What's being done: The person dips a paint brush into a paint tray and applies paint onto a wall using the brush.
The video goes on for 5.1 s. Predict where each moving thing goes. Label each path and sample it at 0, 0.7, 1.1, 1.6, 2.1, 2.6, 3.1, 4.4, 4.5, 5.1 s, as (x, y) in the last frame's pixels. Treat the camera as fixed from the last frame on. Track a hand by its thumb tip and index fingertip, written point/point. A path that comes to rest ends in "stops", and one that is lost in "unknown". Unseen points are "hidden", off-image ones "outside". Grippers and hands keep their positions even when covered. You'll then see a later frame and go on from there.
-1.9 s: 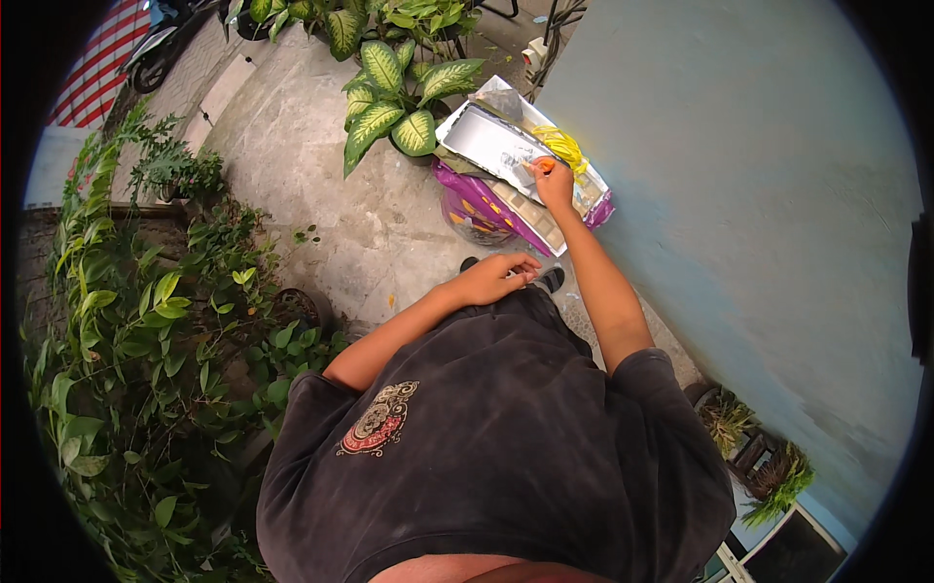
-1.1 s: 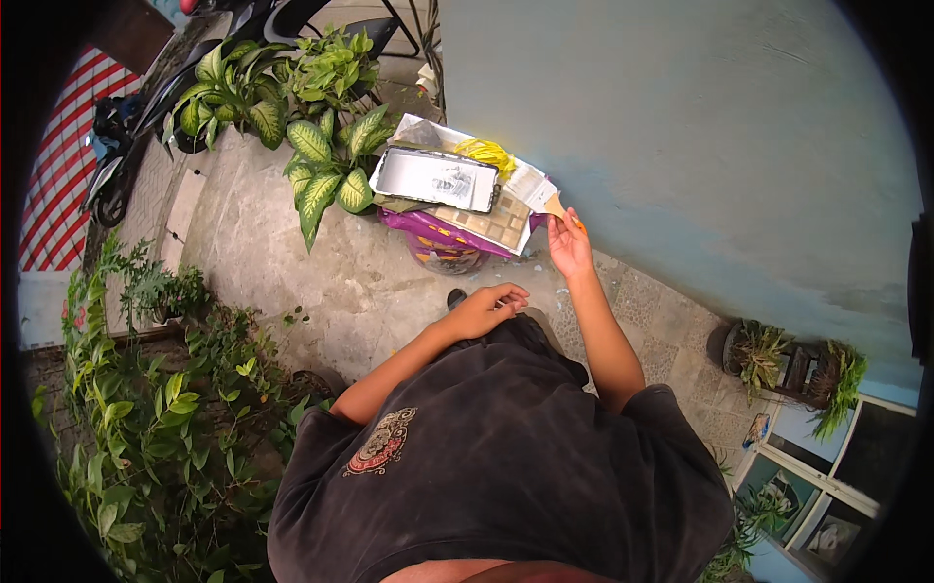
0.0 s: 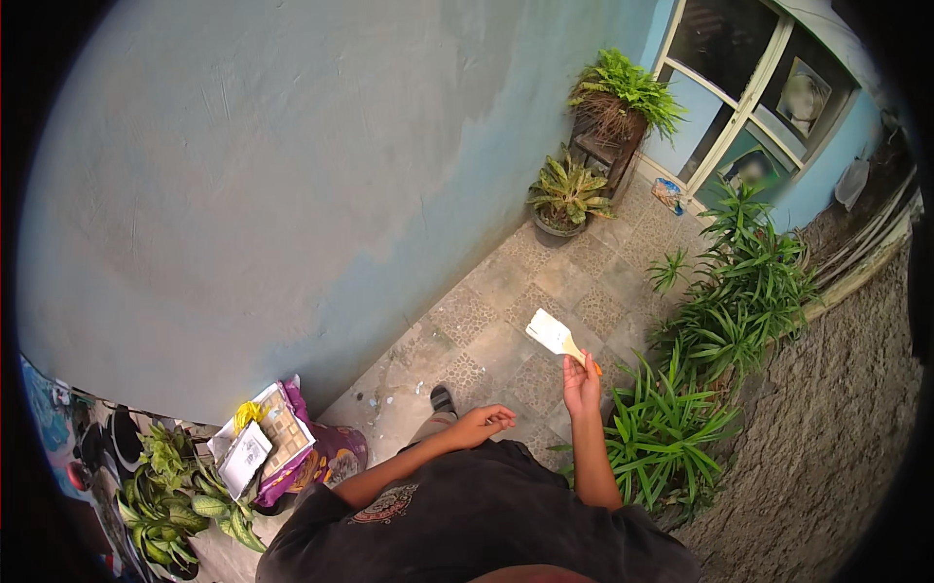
white paint brush with orange handle tip: (565, 344) (579, 226) (579, 185) (546, 89) (521, 148) (514, 94) (525, 34) (534, 64) (542, 23) (527, 57)
left hand: (505, 425)/(514, 418) (523, 301)/(531, 299) (530, 255)/(537, 256) (545, 205)/(548, 203) (538, 193)/(541, 192) (546, 185)/(550, 183) (547, 184)/(551, 179) (589, 150)/(591, 149) (592, 152)/(594, 150) (595, 155)/(597, 154)
right hand: (590, 355)/(581, 350) (583, 251)/(582, 246) (586, 204)/(580, 199) (558, 100)/(553, 100) (525, 146)/(521, 152) (520, 101)/(512, 104) (534, 46)/(523, 48) (540, 67)/(533, 71) (550, 30)/(540, 32) (537, 63)/(528, 68)

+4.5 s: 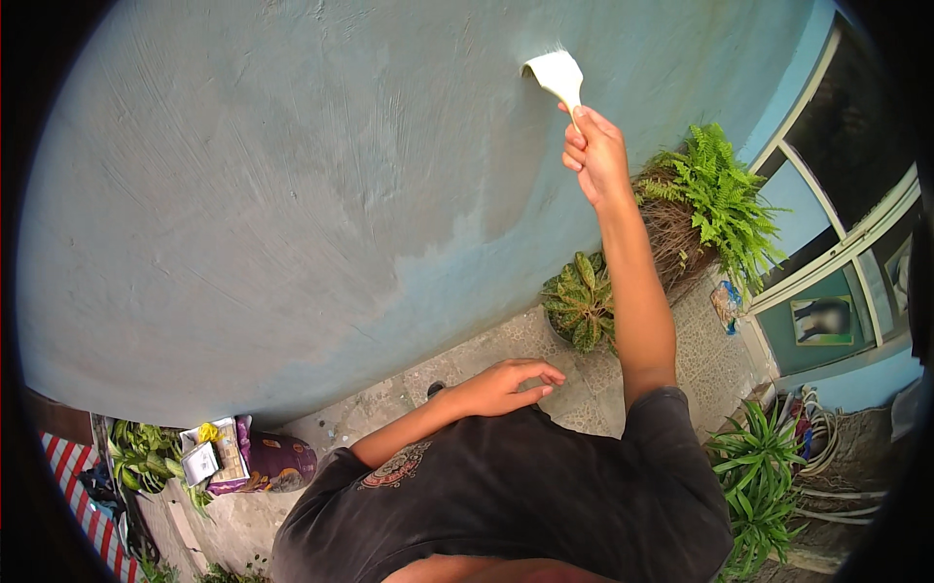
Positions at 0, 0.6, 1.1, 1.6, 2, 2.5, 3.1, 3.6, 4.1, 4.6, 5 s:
white paint brush with orange handle tip: (565, 90) (518, 163) (511, 240) (540, 289) (543, 253) (586, 37) (554, 66) outside outside (516, 240) (507, 144)
left hand: (548, 392)/(561, 381) (553, 398)/(565, 386) (540, 397)/(553, 384) (514, 410)/(529, 400) (499, 412)/(516, 401) (551, 357)/(563, 344) (586, 320)/(593, 307) (597, 315)/(602, 304) (603, 311)/(606, 300) (604, 309)/(606, 297) (593, 318)/(597, 304)
right hand: (578, 109)/(560, 110) (532, 181)/(517, 184) (517, 254)/(509, 250) (550, 292)/(538, 281) (545, 251)/(546, 251) (590, 51)/(595, 41) (561, 88)/(569, 79) (588, 7)/outside (620, 13)/(624, 5) (531, 250)/(521, 245) (518, 176)/(510, 168)

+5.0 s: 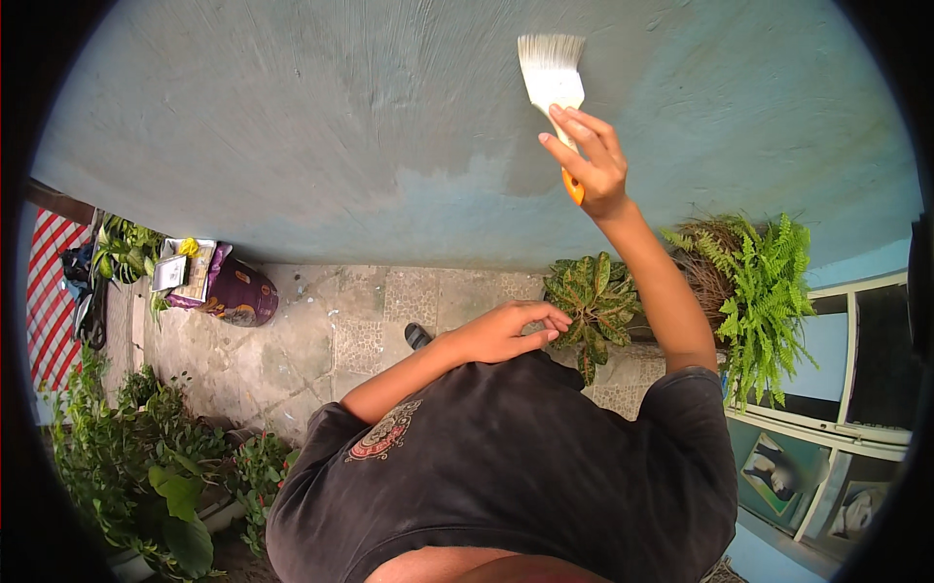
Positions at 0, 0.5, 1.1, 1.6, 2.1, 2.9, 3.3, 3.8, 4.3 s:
white paint brush with orange handle tip: (560, 108) (563, 142) (553, 210) (675, 99) (577, 181) (552, 264) (560, 240) (473, 246) (326, 286)
left hand: (552, 337)/(567, 325) (537, 332)/(550, 321) (557, 338)/(569, 328) (561, 342)/(575, 334) (556, 339)/(570, 329) (559, 320)/(574, 313) (554, 322)/(569, 315) (472, 321)/(488, 306) (336, 360)/(347, 340)
right hand: (556, 149)/(548, 135) (562, 165)/(561, 152) (561, 227)/(556, 221) (668, 127)/(673, 119) (578, 194)/(575, 188) (550, 269)/(551, 264) (560, 244)/(561, 240) (474, 246)/(475, 242) (328, 285)/(327, 281)

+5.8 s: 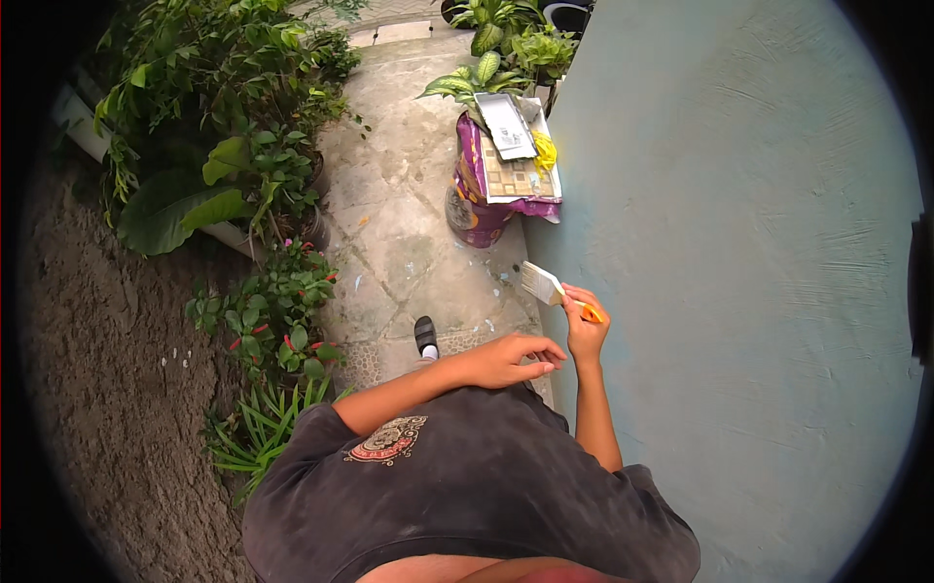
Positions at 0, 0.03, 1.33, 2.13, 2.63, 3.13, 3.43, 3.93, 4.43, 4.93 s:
white paint brush with orange handle tip: (562, 296) (558, 289) (548, 175) (535, 156) (515, 139) (520, 134) (516, 134) (520, 153) (517, 129) (535, 173)
left hand: (551, 370)/(563, 361) (546, 362)/(559, 354) (516, 188)/(531, 193) (475, 114)/(489, 126) (463, 89)/(475, 99) (465, 85)/(476, 94) (465, 86)/(476, 95) (460, 91)/(471, 99) (448, 101)/(461, 110) (438, 115)/(450, 125)
right hand: (567, 299)/(567, 295) (564, 292)/(564, 288) (554, 176)/(555, 177) (540, 152)/(542, 156) (514, 138)/(516, 136) (521, 134)/(525, 133) (514, 134)/(518, 135) (517, 152)/(521, 153) (519, 127)/(522, 130) (541, 173)/(542, 177)

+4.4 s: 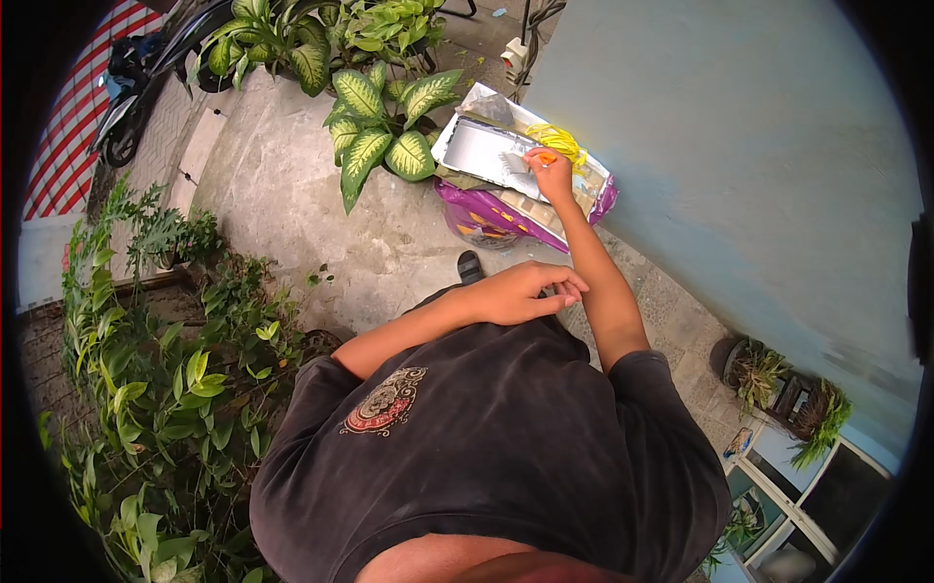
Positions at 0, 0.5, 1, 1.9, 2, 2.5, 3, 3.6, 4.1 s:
white paint brush with orange handle tip: (524, 160) (593, 194) (676, 315) (686, 421) (692, 418) (693, 423) (744, 426) (788, 360) (758, 331)
left hand: (569, 301)/(583, 289) (586, 332)/(601, 321) (637, 416)/(646, 413) (679, 463)/(678, 465) (690, 455)/(689, 458) (710, 451)/(706, 453) (739, 456)/(735, 457) (783, 395)/(780, 398) (790, 368)/(789, 371)
right hand: (525, 157)/(528, 155) (602, 193)/(602, 191) (684, 330)/(686, 326) (682, 437)/(681, 435) (688, 434)/(688, 432) (688, 439)/(686, 437) (741, 439)/(740, 437) (786, 372)/(784, 370) (759, 336)/(758, 336)

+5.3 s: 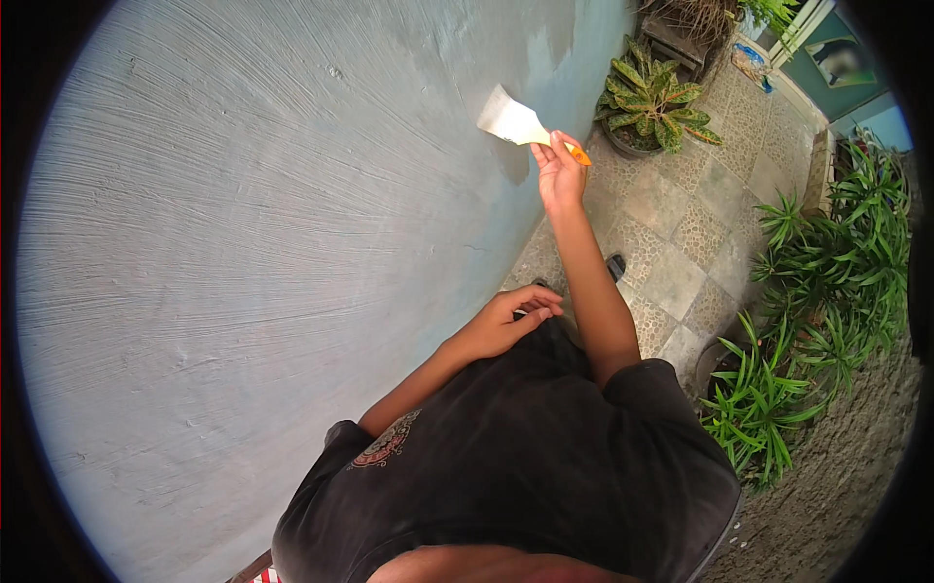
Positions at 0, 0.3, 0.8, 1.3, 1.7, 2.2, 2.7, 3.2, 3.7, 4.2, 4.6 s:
white paint brush with orange handle tip: (536, 131) (562, 170) (557, 127) (562, 54) (573, 174) (569, 48) (578, 84) (592, 133) (577, 42) (587, 68) (585, 114)
left hand: (545, 315)/(559, 303) (539, 320)/(552, 310) (550, 319)/(563, 307) (554, 318)/(567, 306) (559, 310)/(572, 296) (600, 266)/(611, 252) (613, 213)/(620, 200) (627, 201)/(632, 188) (641, 216)/(649, 204) (625, 221)/(632, 209) (628, 225)/(634, 212)
right hand: (556, 135)/(557, 133) (567, 164)/(569, 163) (571, 129)/(574, 127) (592, 67)/(595, 62) (580, 167)/(583, 166) (595, 52)/(594, 49) (593, 82)/(595, 81) (595, 122)/(597, 123) (601, 46)/(599, 46) (602, 65)/(601, 65) (598, 111)/(597, 111)

